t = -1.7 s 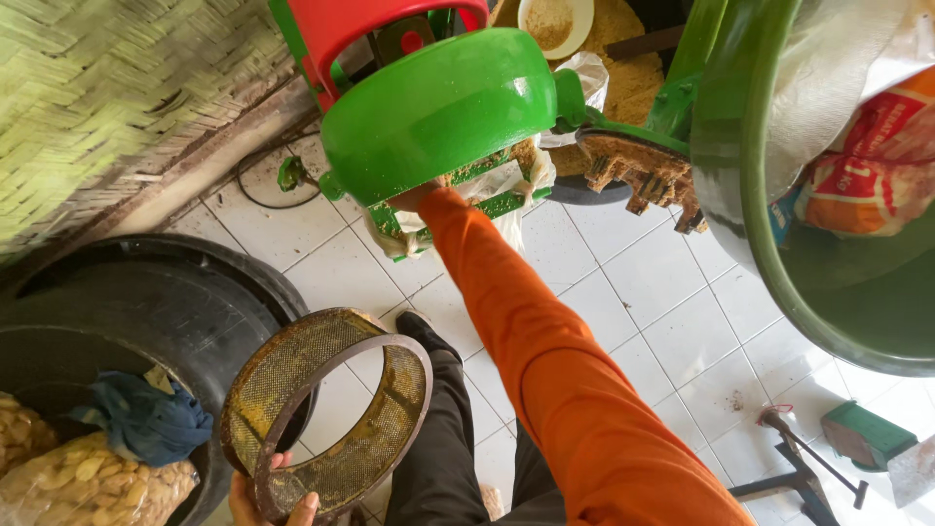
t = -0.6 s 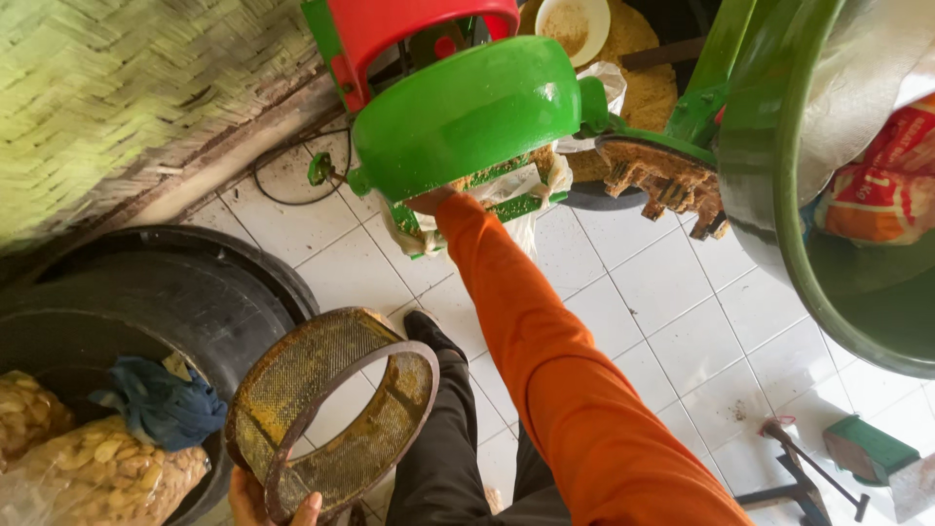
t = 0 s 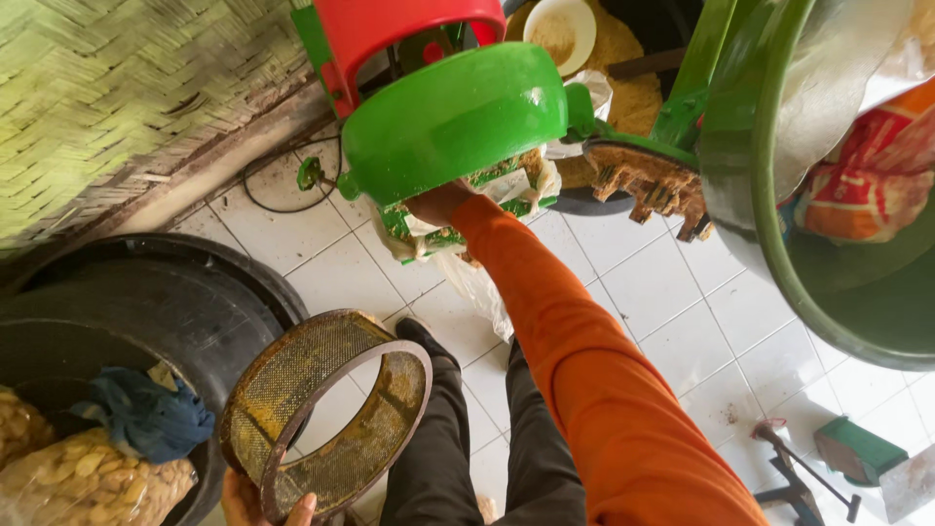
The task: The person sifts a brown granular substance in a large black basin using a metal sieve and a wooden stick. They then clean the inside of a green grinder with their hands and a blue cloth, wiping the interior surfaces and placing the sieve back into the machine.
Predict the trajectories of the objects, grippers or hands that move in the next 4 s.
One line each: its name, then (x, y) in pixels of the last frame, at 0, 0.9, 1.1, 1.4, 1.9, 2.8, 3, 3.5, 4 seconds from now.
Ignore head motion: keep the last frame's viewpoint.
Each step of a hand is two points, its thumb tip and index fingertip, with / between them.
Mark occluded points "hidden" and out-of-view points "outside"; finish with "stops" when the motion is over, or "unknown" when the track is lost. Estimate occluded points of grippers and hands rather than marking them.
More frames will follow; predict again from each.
round metal mesh sieve: (326, 418) (348, 415) (355, 412) (352, 409) (351, 402) (281, 364) (214, 340) (75, 304) (35, 288)
left hand: (302, 487)/(235, 455) (327, 490)/(295, 435) (331, 483)/(282, 440) (330, 480)/(288, 436) (329, 469)/(279, 425) (246, 431)/(187, 401) (208, 424)/(158, 407) (86, 438)/(56, 427) (77, 401)/(16, 419)
right hand: (402, 191)/(394, 183) (457, 70)/(462, 59) (459, 69)/(464, 59) (455, 77)/(460, 68) (462, 176)/(465, 172) (468, 129)/(468, 129) (470, 78)/(463, 73) (422, 52)/(417, 36) (460, 13)/outside

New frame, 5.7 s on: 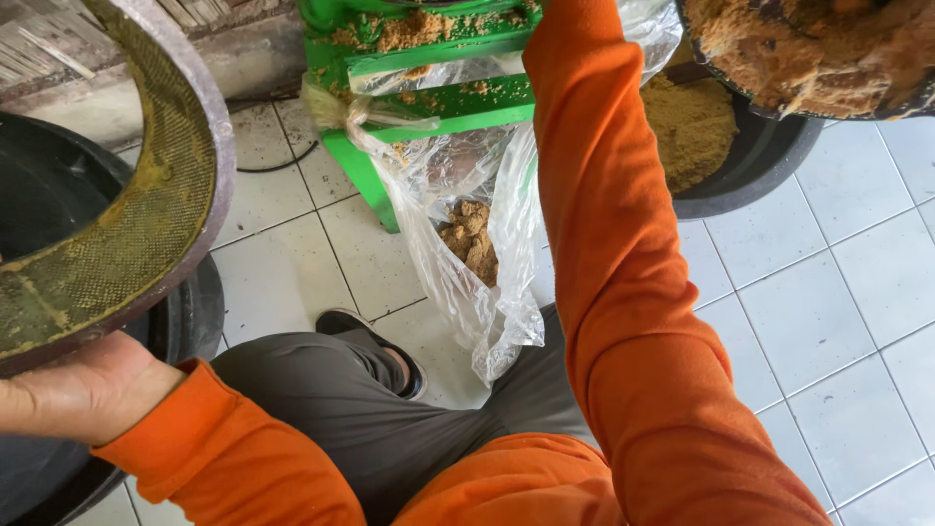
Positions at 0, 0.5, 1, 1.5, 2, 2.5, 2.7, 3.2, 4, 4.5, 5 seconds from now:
round metal mesh sieve: (80, 175) (47, 160) outside outside outside outside outside outside outside outside outside

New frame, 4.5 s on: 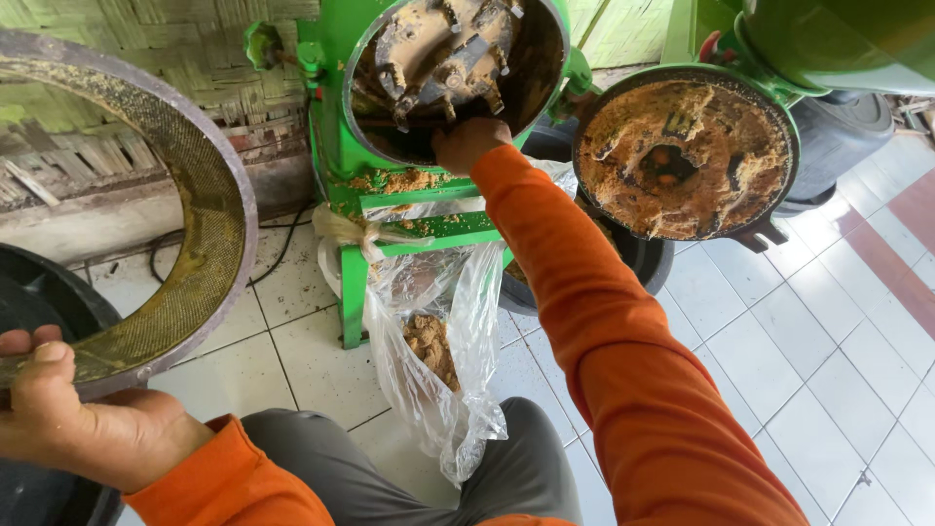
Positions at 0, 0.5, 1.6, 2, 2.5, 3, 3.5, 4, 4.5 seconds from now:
round metal mesh sieve: (95, 212) (88, 201) (78, 196) (65, 190) (63, 201) (52, 202) (43, 222) (31, 235) (45, 216)
left hand: (52, 354)/(5, 350) (68, 350)/(2, 347) (85, 337)/outside (69, 350)/outside (55, 352)/outside (47, 364)/outside (30, 376)/outside (12, 393)/outside (17, 382)/outside
right hand: (439, 133)/(458, 142) (446, 134)/(457, 141) (454, 188)/(468, 140) (475, 186)/(503, 141) (463, 200)/(507, 164) (429, 186)/(435, 165) (418, 149)/(433, 139) (421, 140)/(449, 142) (476, 133)/(472, 124)

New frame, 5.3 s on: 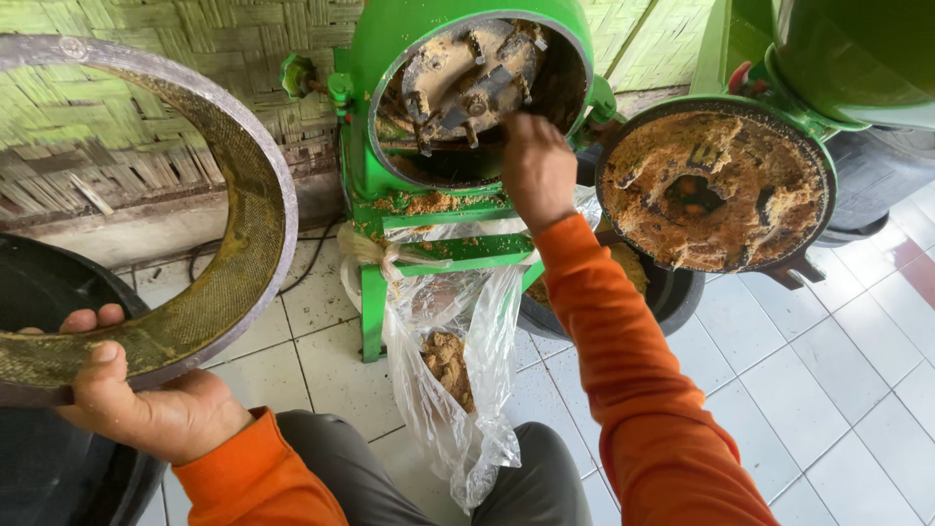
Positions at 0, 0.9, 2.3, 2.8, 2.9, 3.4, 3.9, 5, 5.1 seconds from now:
round metal mesh sieve: (120, 216) (139, 198) (210, 209) (211, 200) (207, 200) (204, 202) (216, 188) (173, 187) (175, 183)
metal grinder rotor disc with pins: (472, 80) (468, 76) hidden hidden hidden (462, 101) (473, 88) (498, 79) (500, 78)
left hand: (100, 352)/(21, 327) (121, 337)/(38, 306) (169, 320)/(132, 307) (187, 322)/(130, 299) (190, 318)/(116, 293) (195, 311)/(101, 287) (224, 300)/(126, 265) (182, 309)/(107, 273) (185, 310)/(112, 273)
right hand: (518, 131)/(510, 118) (536, 69)/(536, 7) unknown

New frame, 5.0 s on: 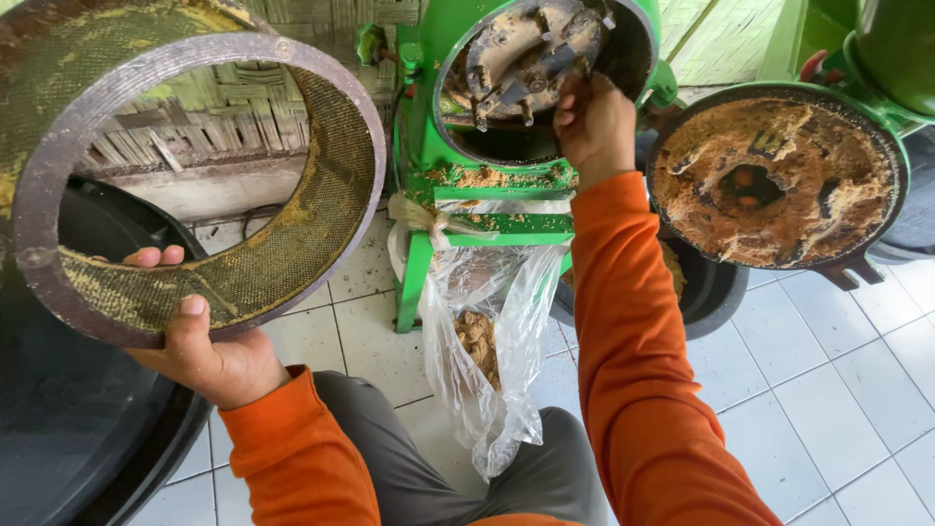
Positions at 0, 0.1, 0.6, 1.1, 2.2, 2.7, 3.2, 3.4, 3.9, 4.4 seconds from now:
round metal mesh sieve: (183, 172) (185, 169) (178, 173) (200, 174) (310, 144) (460, 143) (470, 159) (472, 156) (473, 132) (469, 116)
metal grinder rotor disc with pins: (533, 58) (535, 58) (500, 47) (507, 57) (477, 143) stops
left hand: (190, 301)/(116, 261) (192, 302)/(121, 261) (189, 312)/(110, 269) (209, 309)/(144, 266) (270, 267)/(158, 204) (385, 215)/(318, 124) (384, 214)/(345, 150) (378, 215)/(351, 153) (383, 164)/(358, 138) (385, 142)/(349, 138)
right hand: (595, 72)/(582, 76) (595, 65)/(585, 73) (476, 128)/(484, 111) (470, 93)/(476, 86) (498, 189)/(506, 143) (550, 209)/(550, 203) (549, 228)/(548, 234) (552, 219)/(550, 227) (549, 180)/(551, 186) (551, 144)/(573, 146)

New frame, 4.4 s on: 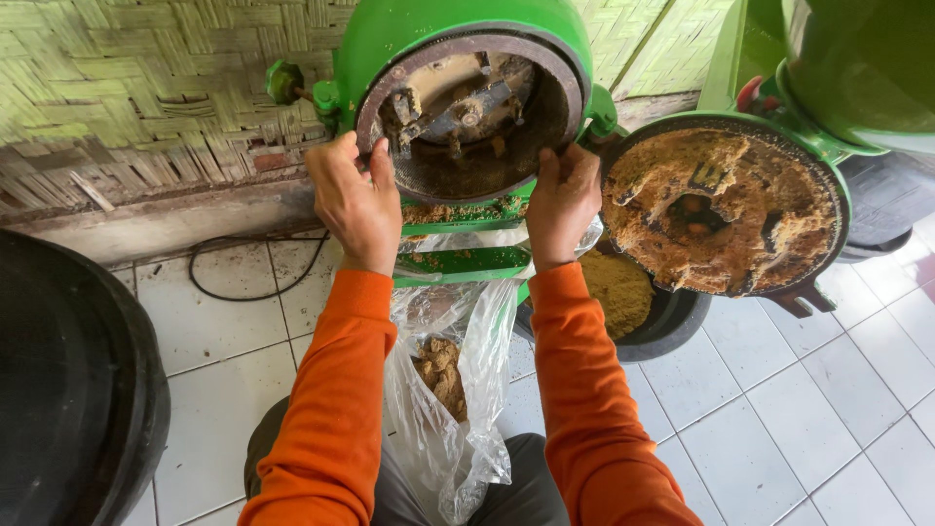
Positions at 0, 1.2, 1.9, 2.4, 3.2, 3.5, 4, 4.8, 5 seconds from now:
round metal mesh sieve: (469, 118) (484, 112) (479, 117) (481, 121) (495, 120) (486, 121) (493, 124) (486, 103) (496, 111)
left hand: (387, 140)/(353, 134) (404, 159)/(387, 174) (402, 158)/(375, 162) (394, 149)/(371, 151) (415, 157)/(389, 169) (399, 141)/(372, 139) (404, 148)/(383, 150) (403, 123)/(348, 113) (419, 126)/(348, 108)
right hand: (549, 149)/(570, 151) (577, 139)/(586, 156) (557, 140)/(584, 153) (519, 184)/(525, 195) (582, 145)/(593, 155) (540, 173)/(558, 186) (582, 137)/(598, 139) (534, 143)/(584, 112) (575, 108)/(638, 71)

